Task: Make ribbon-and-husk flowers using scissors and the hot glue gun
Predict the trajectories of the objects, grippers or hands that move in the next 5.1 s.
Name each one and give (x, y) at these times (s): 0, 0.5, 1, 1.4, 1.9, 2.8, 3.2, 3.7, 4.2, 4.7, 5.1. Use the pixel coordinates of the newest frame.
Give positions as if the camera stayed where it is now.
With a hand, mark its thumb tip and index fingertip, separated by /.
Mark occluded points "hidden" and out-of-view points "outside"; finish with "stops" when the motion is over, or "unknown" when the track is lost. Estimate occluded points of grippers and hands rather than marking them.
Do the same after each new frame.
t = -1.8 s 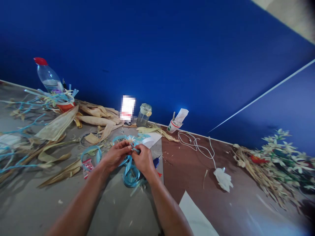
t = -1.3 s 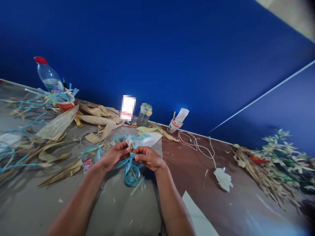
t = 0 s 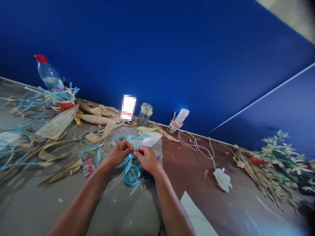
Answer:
left hand: (136, 149)/(130, 150) (136, 148)/(129, 149) (132, 144)/(126, 146) (132, 142)/(127, 145) (136, 145)/(131, 144) (135, 144)/(129, 143) (134, 144)/(127, 142) (136, 149)/(132, 148) (138, 150)/(133, 151) (139, 151)/(132, 150) (136, 149)/(131, 150)
right hand: (134, 153)/(133, 155) (138, 149)/(136, 149) unknown

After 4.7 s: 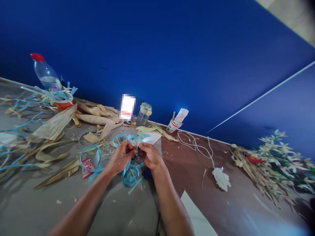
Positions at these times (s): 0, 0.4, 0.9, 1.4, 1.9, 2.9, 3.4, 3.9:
husk flower on a blue ribbon-wrapped stem: (136, 148) (135, 146) (136, 149) (134, 147) (134, 148) (134, 144) (136, 144) (131, 143)
left hand: (139, 151)/(131, 150) (135, 149)/(131, 151) (139, 153)/(130, 150) (135, 150)/(129, 150) (138, 154)/(130, 152) (134, 144)/(133, 144) (138, 148)/(135, 149) (134, 147)/(130, 147)
right hand: (138, 147)/(139, 148) (136, 145)/(138, 147) (137, 146)/(138, 148) (134, 146)/(136, 147) (136, 145)/(136, 149) (142, 140)/(144, 145) (137, 142)/(137, 146) (137, 148)/(133, 144)

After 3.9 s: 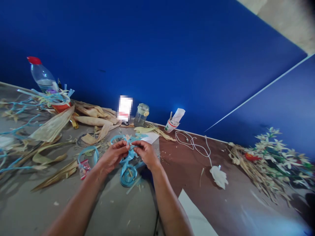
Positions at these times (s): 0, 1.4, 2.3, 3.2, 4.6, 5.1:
husk flower on a blue ribbon-wrapped stem: (128, 143) (124, 140) (118, 139) (114, 137) (100, 134) (106, 135)
black-handled scissors: hidden hidden hidden hidden (134, 137) (153, 167)
left hand: (131, 147)/(127, 148) (126, 143)/(124, 143) (120, 140)/(119, 140) (117, 139)/(117, 140) (105, 135)/(103, 136) (108, 135)/(107, 136)
right hand: (134, 148)/(131, 144) (137, 147)/(136, 144) (137, 160)/(135, 160) (132, 152)/(131, 154) (150, 125)/(144, 124) (137, 148)/(134, 148)

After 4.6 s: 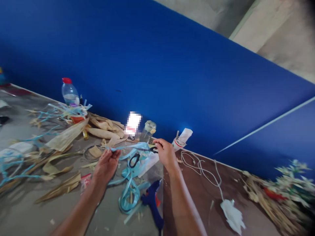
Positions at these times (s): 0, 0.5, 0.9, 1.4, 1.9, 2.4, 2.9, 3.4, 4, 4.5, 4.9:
husk flower on a blue ribbon-wrapped stem: (108, 148) (114, 151) (114, 150) (121, 154) (117, 154) (117, 153) (117, 153) (119, 152) (121, 153) (122, 154) (124, 154)
long light blue ribbon: (129, 191) (130, 191) (130, 192) (129, 197) (127, 202) (133, 165) (134, 169) (127, 197) (129, 196) stops
black-handled scissors: (140, 155) (157, 194) (154, 161) (118, 176) (115, 179) (116, 180) (119, 179) (135, 178) stops
left hand: (113, 150)/(111, 151) (116, 151)/(115, 152) (117, 151)/(115, 152) (123, 156)/(123, 155) (117, 155)/(118, 153) (119, 154)/(119, 154) (118, 154)/(118, 153) (119, 153)/(118, 152) (122, 155)/(122, 153) (123, 155)/(124, 155) (126, 156)/(124, 158)
right hand: (157, 145)/(152, 143) (142, 169)/(139, 167) (144, 160)/(142, 160) (130, 162)/(124, 159) (131, 166)/(128, 160) (121, 184)/(122, 170) (117, 191)/(121, 166) (142, 183)/(129, 179) (132, 183)/(128, 181) (132, 187)/(127, 180) (133, 186)/(129, 180)

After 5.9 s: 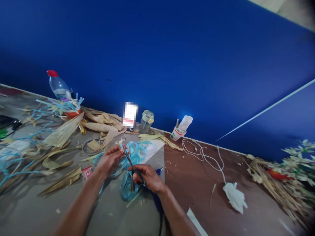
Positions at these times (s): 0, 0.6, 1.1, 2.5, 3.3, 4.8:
black-handled scissors: (132, 167) (131, 166) (131, 168) (129, 169) (129, 168) (146, 159)
right hand: (130, 176)/(127, 173) (128, 177)/(127, 176) (127, 177)/(128, 176) (125, 179)/(126, 177) (125, 178)/(126, 176) (142, 159)/(140, 156)

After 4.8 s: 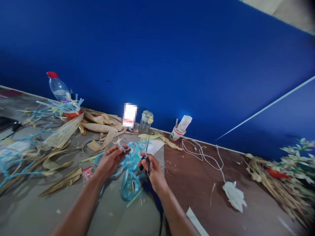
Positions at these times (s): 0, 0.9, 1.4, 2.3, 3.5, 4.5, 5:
husk flower on a blue ribbon-wrapped stem: (120, 145) (123, 146) (124, 147) (126, 148) (123, 146) stops
black-handled scissors: (146, 159) (132, 162) hidden hidden (131, 168) stops
blue hot glue gun: (153, 189) (153, 189) (153, 189) (153, 189) (153, 189) (163, 176) (142, 163)
right hand: (142, 159)/(140, 156) (131, 156)/(129, 151) (132, 155)/(129, 157) (132, 158)/(129, 158) (146, 161)/(145, 156) (164, 184)/(162, 176) (142, 168)/(137, 169)

